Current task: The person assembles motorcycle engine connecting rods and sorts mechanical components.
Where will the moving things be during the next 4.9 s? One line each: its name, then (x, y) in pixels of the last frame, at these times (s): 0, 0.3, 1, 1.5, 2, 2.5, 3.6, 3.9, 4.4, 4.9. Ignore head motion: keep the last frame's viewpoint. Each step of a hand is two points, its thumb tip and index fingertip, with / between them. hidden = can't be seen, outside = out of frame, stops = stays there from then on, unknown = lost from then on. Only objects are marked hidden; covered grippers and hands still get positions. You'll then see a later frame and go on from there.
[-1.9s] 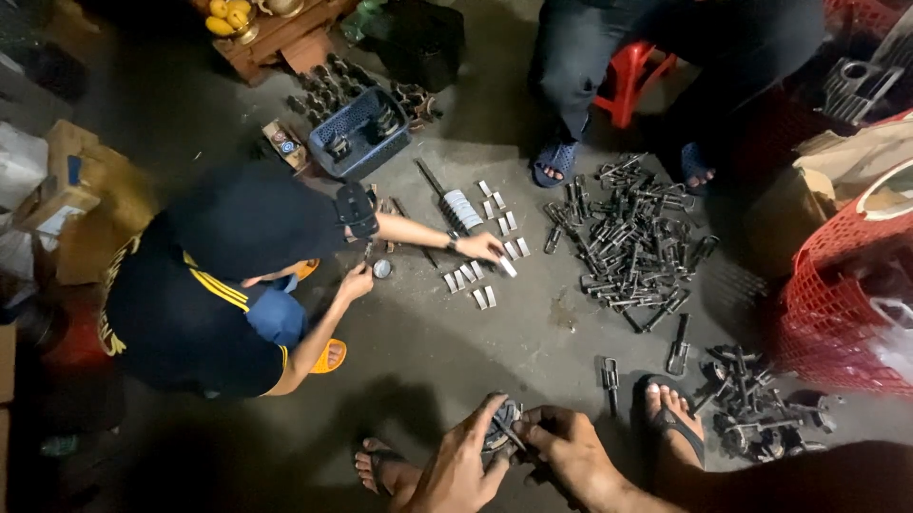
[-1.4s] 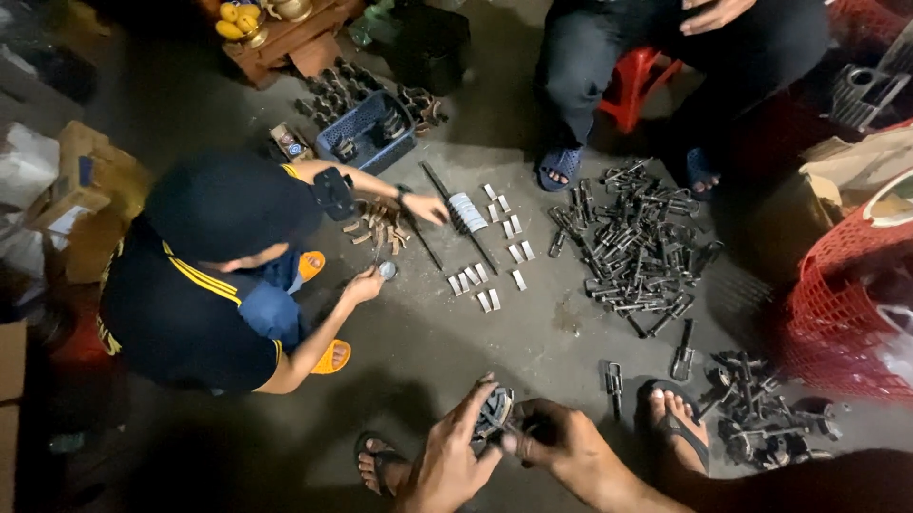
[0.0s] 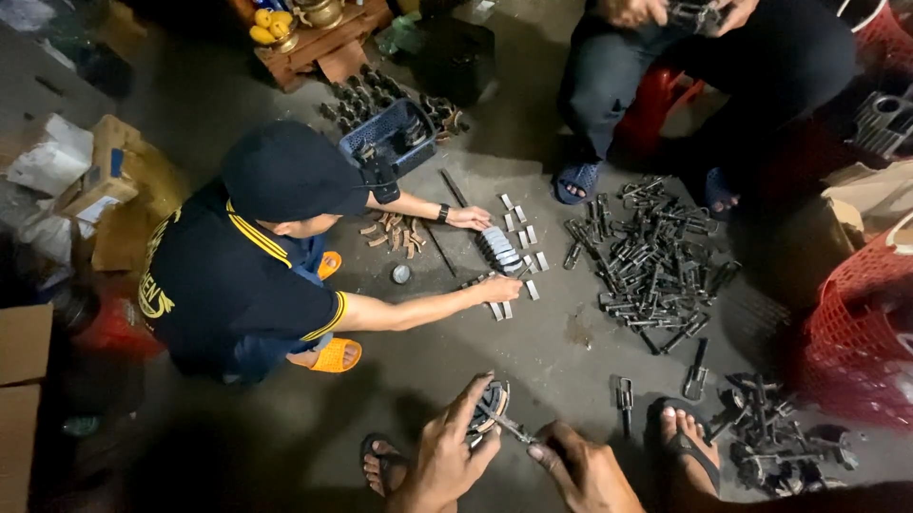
metal screw clamp with curved shoe: (496, 418) (496, 418) (524, 447) (525, 452) (524, 454) (524, 449) (520, 450) (515, 443) (507, 412) (495, 451)
left hand: (494, 432)/(481, 374) (493, 435)/(481, 376) (515, 459)/(515, 401) (517, 462)/(521, 403) (519, 465)/(523, 407) (516, 464)/(518, 404) (509, 460)/(521, 401) (508, 450)/(523, 387) (507, 452)/(493, 360) (499, 429)/(502, 386)
right hand: (536, 450)/(543, 444) (540, 442)/(543, 466) (542, 419)/(539, 422) (538, 427)/(535, 431) (539, 430)/(533, 431) (539, 420)/(536, 426) (529, 505)/(546, 497) (527, 501)/(546, 503) (535, 458)/(541, 447) (533, 476)/(525, 473)

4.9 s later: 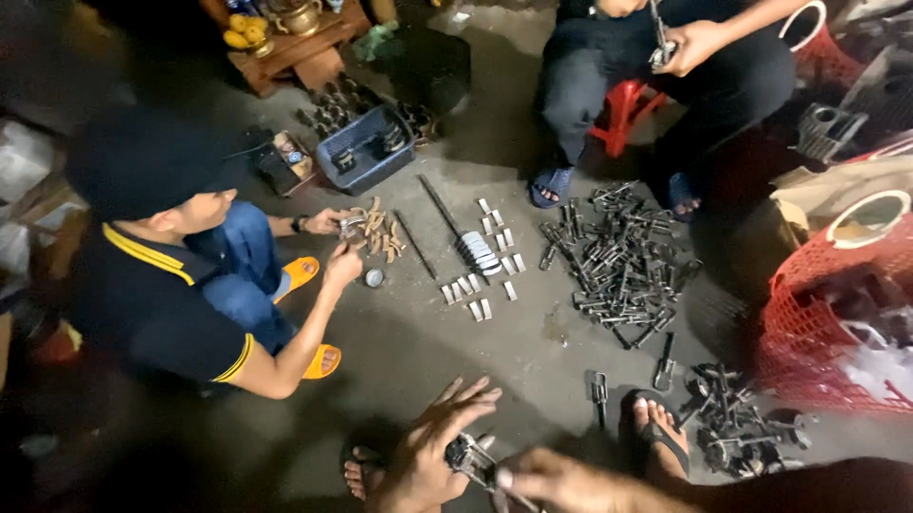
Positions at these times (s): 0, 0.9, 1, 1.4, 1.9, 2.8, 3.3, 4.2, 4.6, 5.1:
metal screw clamp with curved shoe: (478, 462) (436, 421) (437, 410) (448, 381) (475, 417) (488, 426) (485, 428) (484, 417) (485, 414) (489, 393)
dark metal hand wrench: hidden hidden (566, 387) (541, 340) (545, 414) (546, 424) (547, 430) (566, 411) (561, 408) (557, 386)
left hand: (480, 439)/(482, 395) (440, 416)/(427, 375) (437, 412)/(425, 373) (453, 396)/(446, 365) (488, 431)/(484, 405) unknown

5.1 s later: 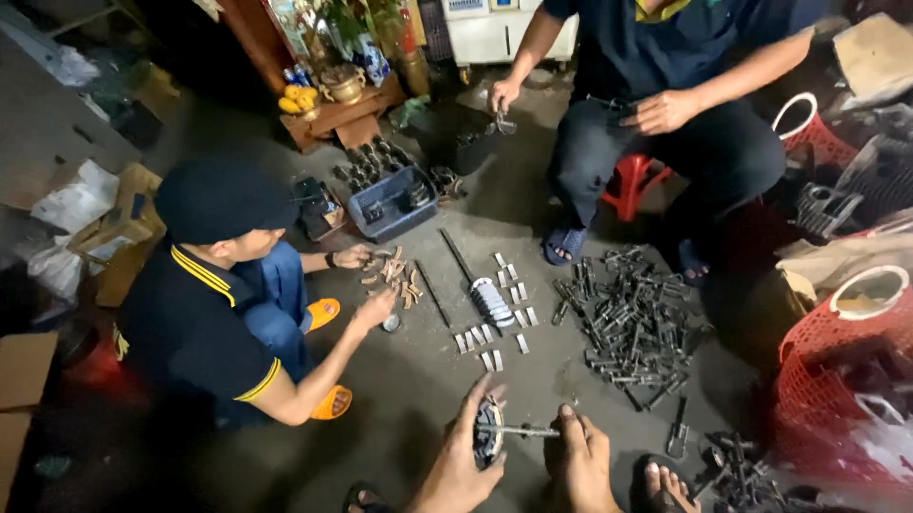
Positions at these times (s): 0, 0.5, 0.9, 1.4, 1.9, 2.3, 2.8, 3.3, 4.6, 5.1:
metal screw clamp with curved shoe: (499, 429) (470, 406) (496, 401) (475, 400) (484, 419) (539, 463) (550, 488) (555, 477) (556, 488) (557, 460)
dark metal hand wrench: (565, 430) (520, 474) (532, 451) (553, 451) (576, 451) (637, 438) (585, 454) (593, 481) (606, 443) (599, 487)
left hand: (504, 455)/(490, 374) (465, 424)/(433, 344) (506, 425)/(523, 417) (480, 431)/(493, 425) (493, 447)/(495, 439) (526, 481)/(523, 467) (542, 502)/(535, 498) (545, 489)/(538, 484) (548, 504)/(540, 489) (543, 475)/(539, 469)
right hand: (570, 414)/(559, 437) (519, 452)/(511, 447) (514, 458)/(524, 424) (521, 468)/(515, 438) (581, 434)/(570, 451) (656, 411)/(650, 423) (583, 462)/(582, 438) (599, 491)/(590, 458) (604, 447)/(605, 448) (603, 494)/(599, 497)

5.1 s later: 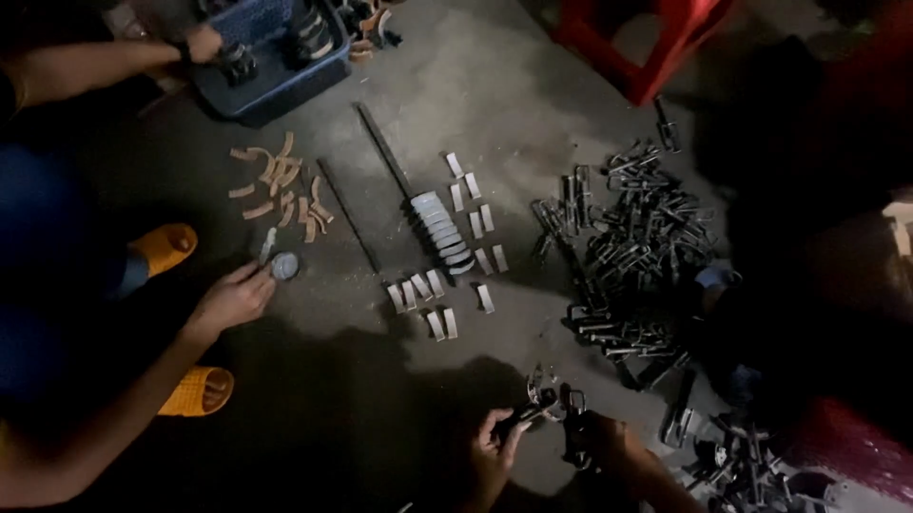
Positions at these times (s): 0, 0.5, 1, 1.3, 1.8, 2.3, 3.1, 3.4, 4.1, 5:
metal screw clamp with curved shoe: (532, 405) (570, 387) (659, 439) hidden hidden hidden hidden hidden hidden hidden
dark metal screw clamp: (679, 410) (679, 410) (679, 410) (679, 410) (699, 409) (512, 426) (451, 402) (445, 380) (481, 381) (477, 379)
curved silver metal shoe: hidden hidden hidden hidden hidden hidden (461, 262) (482, 284) (498, 392) (494, 390)
dark metal hand wrench: (575, 425) (600, 437) hidden hidden hidden hidden hidden hidden hidden hidden
left hand: (515, 424)/(510, 414) (558, 413)/(550, 402) (603, 493)/(593, 485) (554, 451)/(548, 451) (576, 449)/(578, 438) (521, 417)/(521, 425) (442, 422)/(438, 396) (427, 393)/(427, 388) (461, 399)/(461, 387) (467, 394)/(469, 384)
right hand: (580, 434)/(574, 433) (583, 439)/(579, 431) (645, 476)/(646, 460) (629, 489)/(634, 462) (684, 394)/(694, 392) (571, 403)/(573, 399) (456, 296)/(449, 282) (474, 291)/(479, 276) (530, 386)/(516, 393) (489, 342)/(501, 313)

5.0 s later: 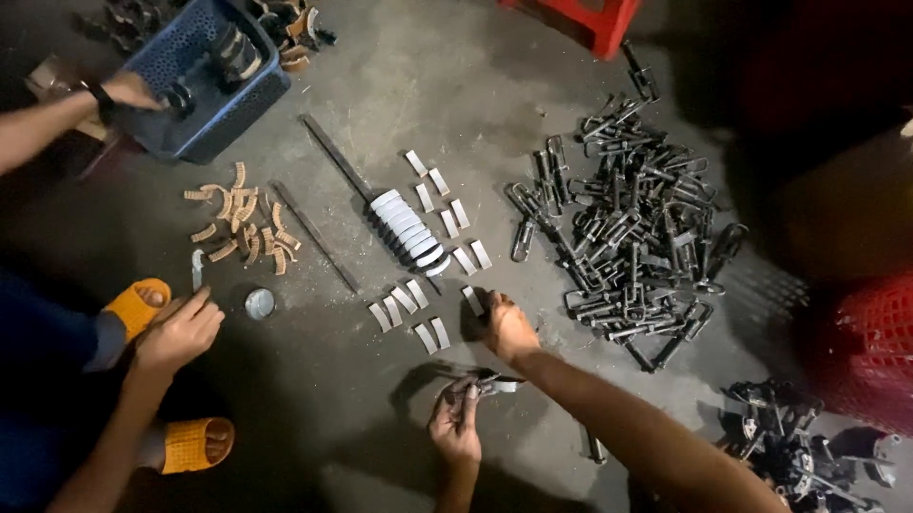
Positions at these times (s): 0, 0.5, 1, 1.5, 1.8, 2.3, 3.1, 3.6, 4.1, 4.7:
dark metal screw clamp: (471, 385) (467, 381) (475, 382) (475, 383) (470, 383) (472, 379) (473, 375) (476, 378) (482, 376) (488, 378)
small curved friction lining: (474, 301) (507, 358) (514, 395) (507, 384) (506, 380) (509, 378) (507, 375) hidden hidden hidden
left hand: (470, 393)/(471, 382) (469, 389)/(467, 378) (471, 386)/(471, 376) (473, 388)/(469, 375) (471, 384)/(469, 373) (472, 386)/(469, 373) (473, 381)/(472, 368) (474, 380)/(472, 368) (478, 380)/(472, 361) (502, 382)/(464, 357)
right hand: (487, 334)/(495, 302) (522, 363)/(515, 372) (524, 388)/(532, 402) (520, 382)/(520, 395) (530, 369)/(527, 379) (673, 308)/(663, 298) (589, 373)/(573, 346) (550, 391)/(515, 368) (516, 386)/(503, 367) (519, 407)/(511, 375)

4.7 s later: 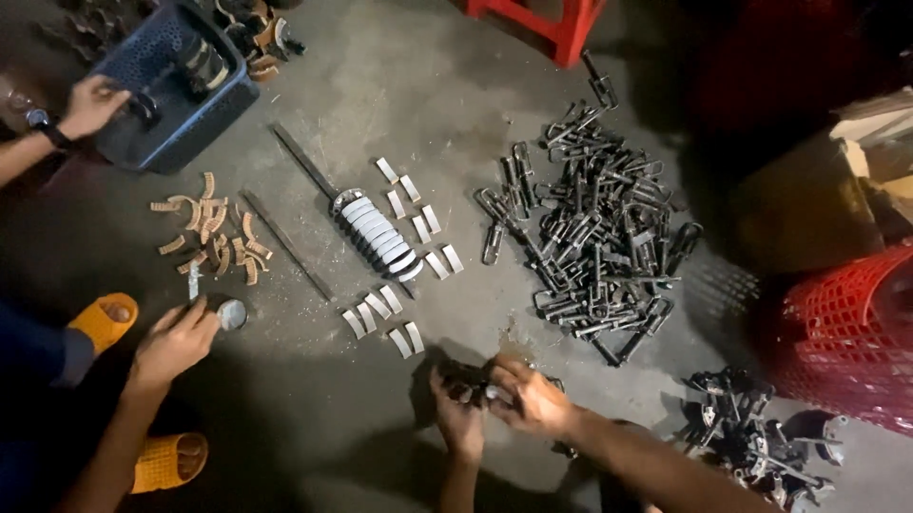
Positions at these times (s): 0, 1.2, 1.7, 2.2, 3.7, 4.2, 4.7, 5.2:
dark metal screw clamp: (465, 385) outside outside outside outside outside outside outside
curved silver metal shoe: (479, 389) outside outside outside outside outside outside outside
left hand: (479, 388)/(441, 365) outside/(443, 496) outside outside outside outside outside outside
right hand: (495, 411)/(486, 380) outside outside outside outside outside outside outside

